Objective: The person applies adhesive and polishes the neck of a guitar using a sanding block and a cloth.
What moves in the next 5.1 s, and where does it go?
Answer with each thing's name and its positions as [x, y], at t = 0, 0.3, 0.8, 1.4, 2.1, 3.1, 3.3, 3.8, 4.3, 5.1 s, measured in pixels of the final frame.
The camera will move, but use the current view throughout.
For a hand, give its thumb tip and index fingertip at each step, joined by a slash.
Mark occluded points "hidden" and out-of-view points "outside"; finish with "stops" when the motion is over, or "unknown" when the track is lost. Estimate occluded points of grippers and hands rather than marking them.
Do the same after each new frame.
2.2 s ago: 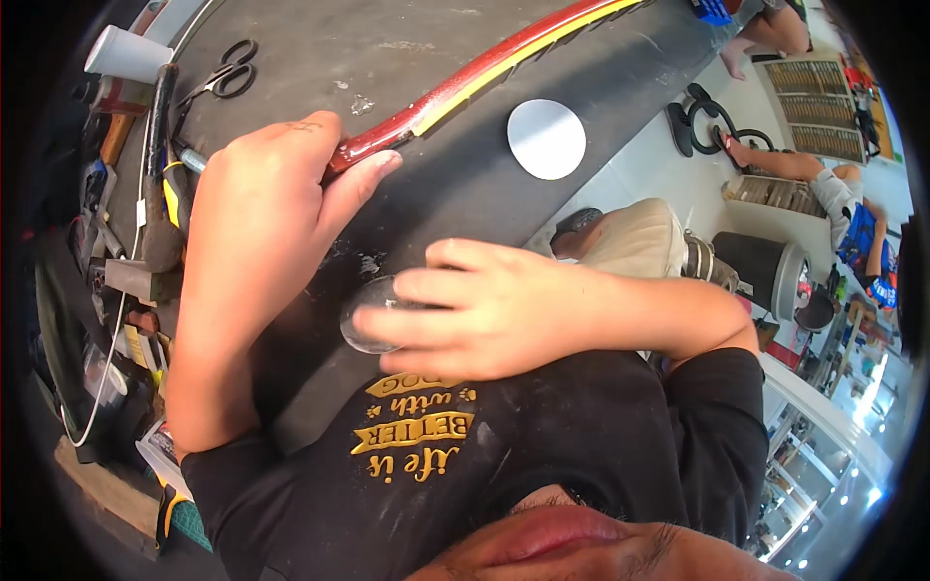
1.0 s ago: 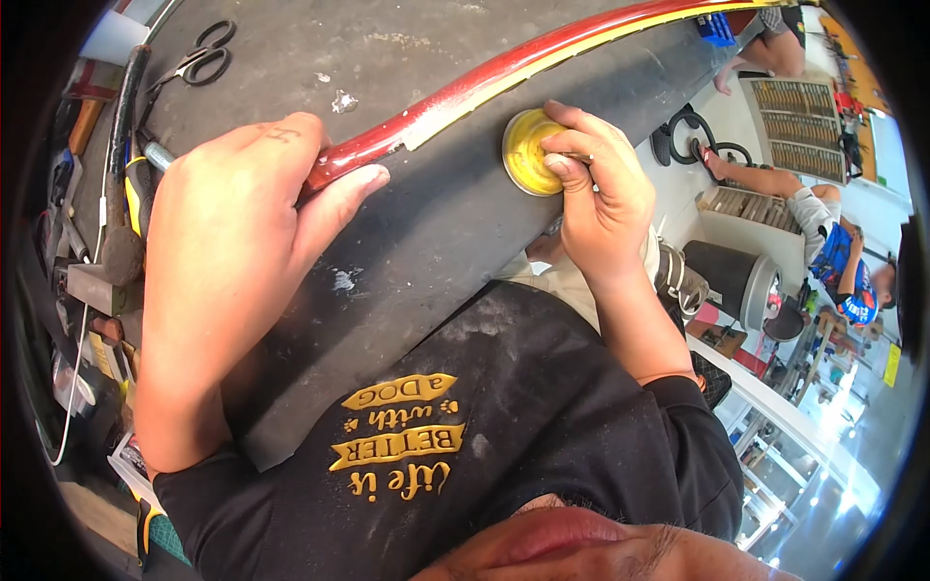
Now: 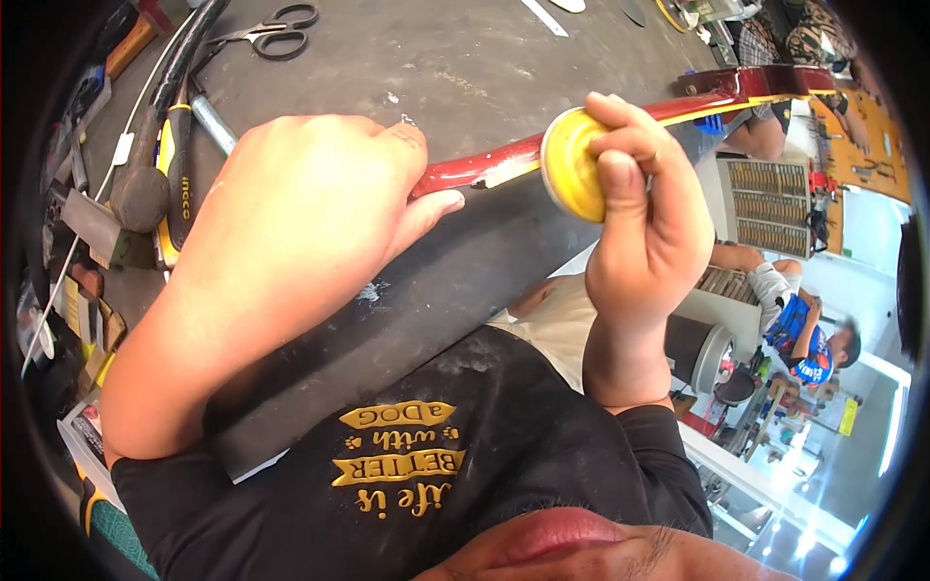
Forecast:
red guitar with yellow-taped neck: [530, 151] [503, 157] [561, 135] [532, 149] [526, 149] [532, 147] [561, 138] [569, 127] [591, 121] [625, 113]
round yellow sanding pad: [578, 164] [526, 201] [500, 231] [543, 196] [525, 205] [551, 188] [516, 222] [534, 200] [554, 177] [515, 187]
right hand: [582, 160]/[581, 150] [561, 177]/[557, 173] [539, 208]/[530, 197] [559, 191]/[550, 181] [552, 190]/[544, 178] [575, 177]/[566, 164] [559, 189]/[553, 177] [554, 186]/[549, 178] [549, 172]/[552, 160] [549, 163]/[537, 150]

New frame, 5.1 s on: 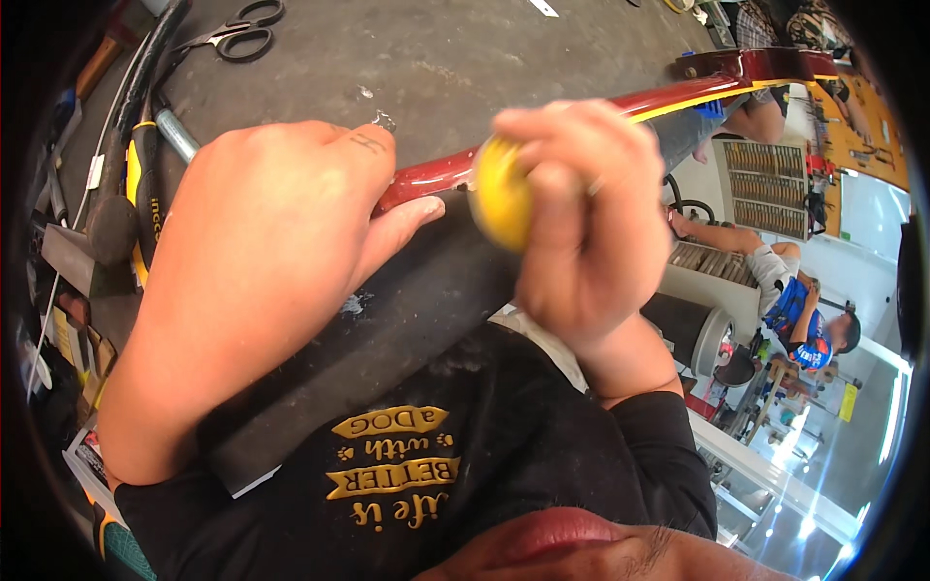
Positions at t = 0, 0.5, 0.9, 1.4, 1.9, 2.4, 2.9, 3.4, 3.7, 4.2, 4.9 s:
red guitar with yellow-taped neck: [628, 103] [633, 103] [625, 106] [561, 129] [552, 132] [569, 122] [558, 126] [579, 121] [591, 115] [599, 109] [593, 114]
round yellow sanding pad: [504, 192] [527, 177] [514, 199] [446, 358] [471, 266] [488, 265] [476, 275] [509, 212] [516, 197] [529, 183] [500, 196]
left hand: [402, 215]/[337, 193] [404, 214]/[340, 189] [400, 211]/[338, 190] [385, 208]/[337, 187] [379, 222]/[335, 196] [379, 213]/[335, 186] stops
right hand: [543, 163]/[530, 147] [531, 176]/[521, 157] [534, 190]/[524, 173] [468, 347]/[460, 347] [476, 285]/[474, 262] [743, 123]/[751, 104] [482, 305]/[486, 258] [545, 187]/[555, 170] [527, 202]/[540, 182] [541, 199]/[539, 179] [539, 183]/[542, 163]

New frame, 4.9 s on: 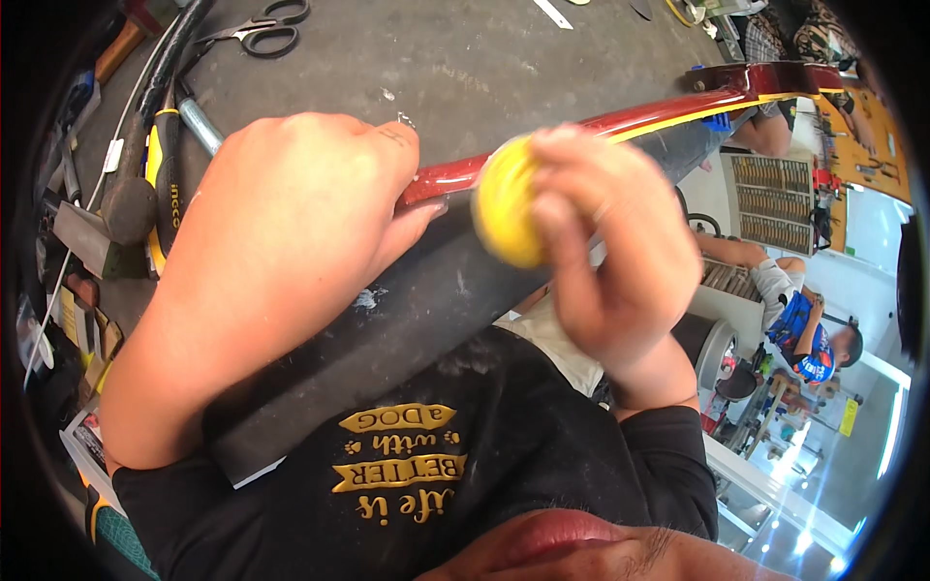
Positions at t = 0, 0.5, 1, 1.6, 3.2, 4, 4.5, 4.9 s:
red guitar with yellow-taped neck: [603, 123] [578, 134] [583, 129] [576, 133] [528, 106] [522, 102] [508, 112] [517, 126]
round yellow sanding pad: [513, 200] [495, 223] [503, 215] [500, 282] [500, 256] stops
white glue bottle with blue tip: hidden hidden hidden hidden outside outside [307, 91] [320, 88]
left hand: [394, 214]/[357, 186] [391, 214]/[356, 186] [394, 213]/[356, 183] [400, 214]/[356, 188] outside outside [247, 32]/[287, 73] [290, 39]/[283, 86]
right hand: [552, 188]/[554, 169] [547, 195]/[548, 178] [549, 192]/[553, 175] [517, 295]/[523, 272] [730, 74]/[735, 61] [734, 77]/[739, 58] [740, 83]/[739, 63] [743, 88]/[742, 67]

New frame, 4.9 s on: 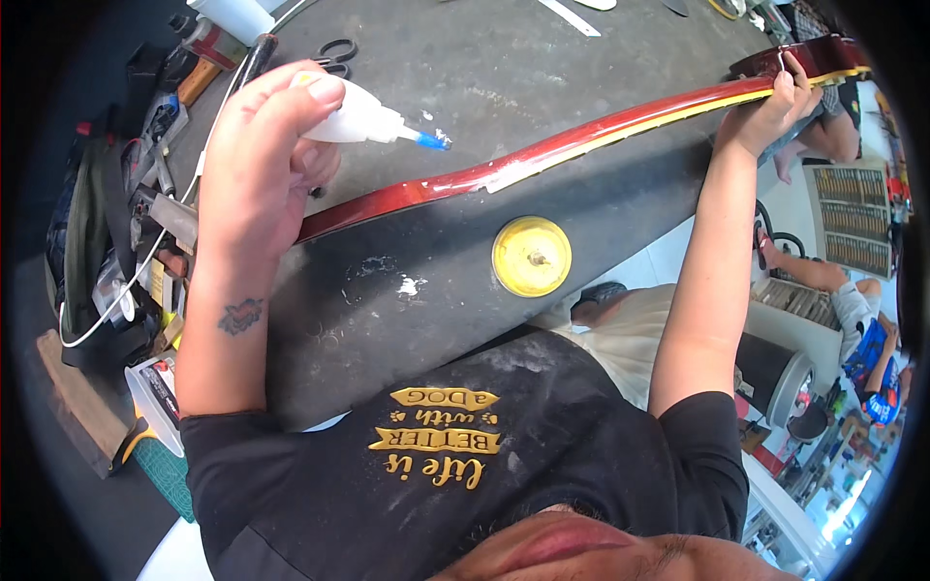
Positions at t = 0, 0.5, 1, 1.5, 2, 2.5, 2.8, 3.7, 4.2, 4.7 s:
white glue bottle with blue tip: [353, 116] [353, 130] [357, 132] [361, 129] [359, 132] [365, 130] [376, 128] [342, 99] stops
left hand: [323, 83]/[327, 116] [332, 108]/[332, 122] [335, 109]/[335, 124] [337, 109]/[341, 120] [336, 109]/[340, 121] [335, 111]/[343, 118] [345, 115]/[356, 112] [338, 121]/[326, 94] [375, 194]/[352, 123] [419, 217]/[384, 196]
right hand: [786, 77]/[782, 54] [787, 78]/[777, 51] [787, 78]/[776, 51] [789, 79]/[782, 51] [785, 78]/[776, 52] [789, 78]/[787, 56] [790, 78]/[787, 56] [785, 78]/[782, 53] [785, 75]/[779, 50] [584, 247]/[582, 163]

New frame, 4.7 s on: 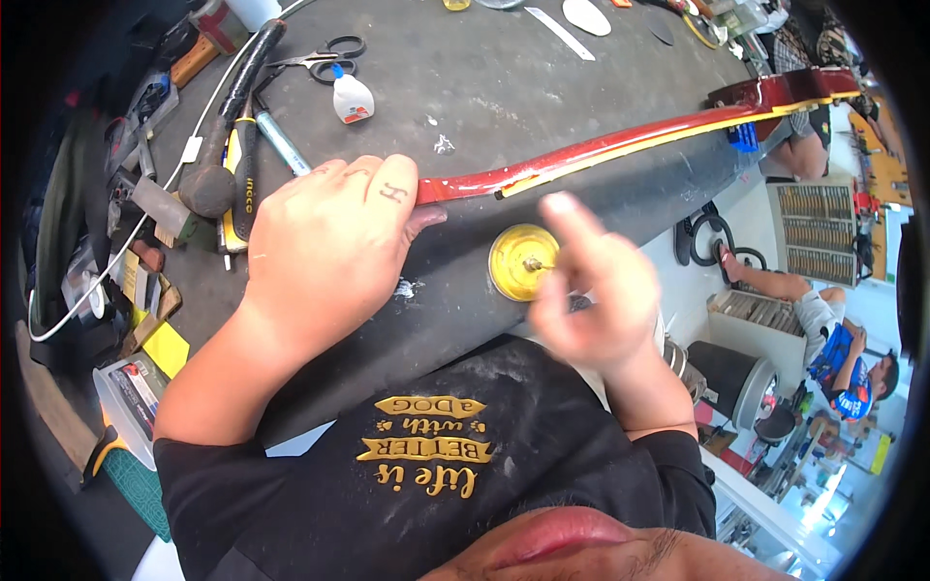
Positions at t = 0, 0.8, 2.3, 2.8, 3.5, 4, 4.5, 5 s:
red guitar with yellow-taped neck: [581, 151] [591, 146] [592, 143] [596, 141] [596, 141] [589, 142] [587, 146] [607, 141]
round yellow sanding pad: [525, 263] [525, 263] [525, 263] [525, 263] [525, 263] [525, 263] [537, 270] [657, 251]
right hand: [575, 251]/[583, 173] [506, 276]/[550, 166] [490, 281]/[516, 178] [489, 285]/[492, 194] [508, 251]/[529, 161] [521, 311]/[533, 241] [554, 281]/[556, 255] [693, 260]/[674, 230]

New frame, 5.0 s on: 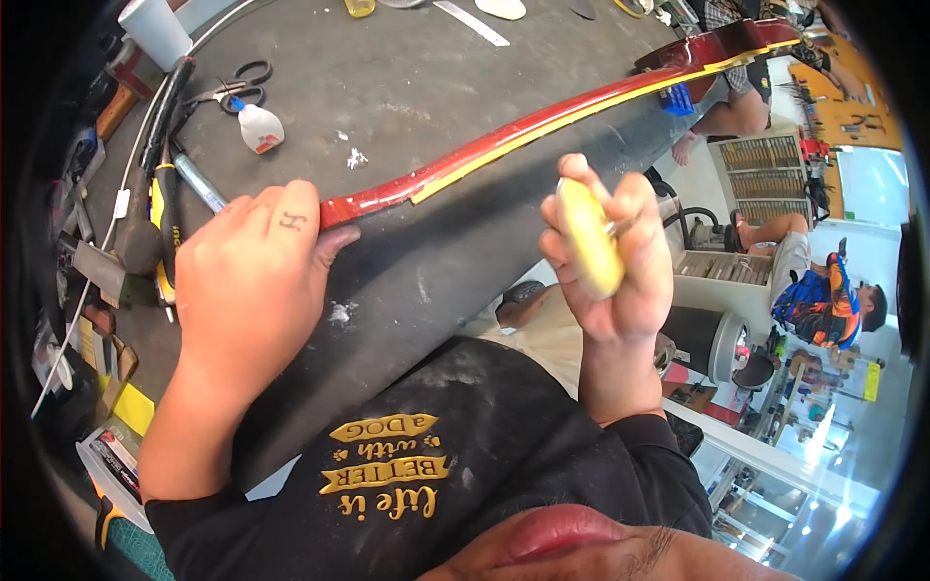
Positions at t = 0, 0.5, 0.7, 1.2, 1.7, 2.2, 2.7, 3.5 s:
red guitar with yellow-taped neck: [523, 128] [528, 119] [509, 131] [528, 121] [540, 114] [556, 107] [557, 109] [514, 130]
round yellow sanding pad: [589, 237] [489, 254] [516, 246] [455, 205] [454, 201] [463, 190] [462, 193] [423, 238]
right hand: [631, 240]/[606, 211] [490, 263]/[493, 243] [523, 249]/[533, 230] [499, 183]/[496, 174] [501, 193]/[490, 183] [487, 181]/[490, 179] [480, 193]/[487, 193] [483, 203]/[483, 194]

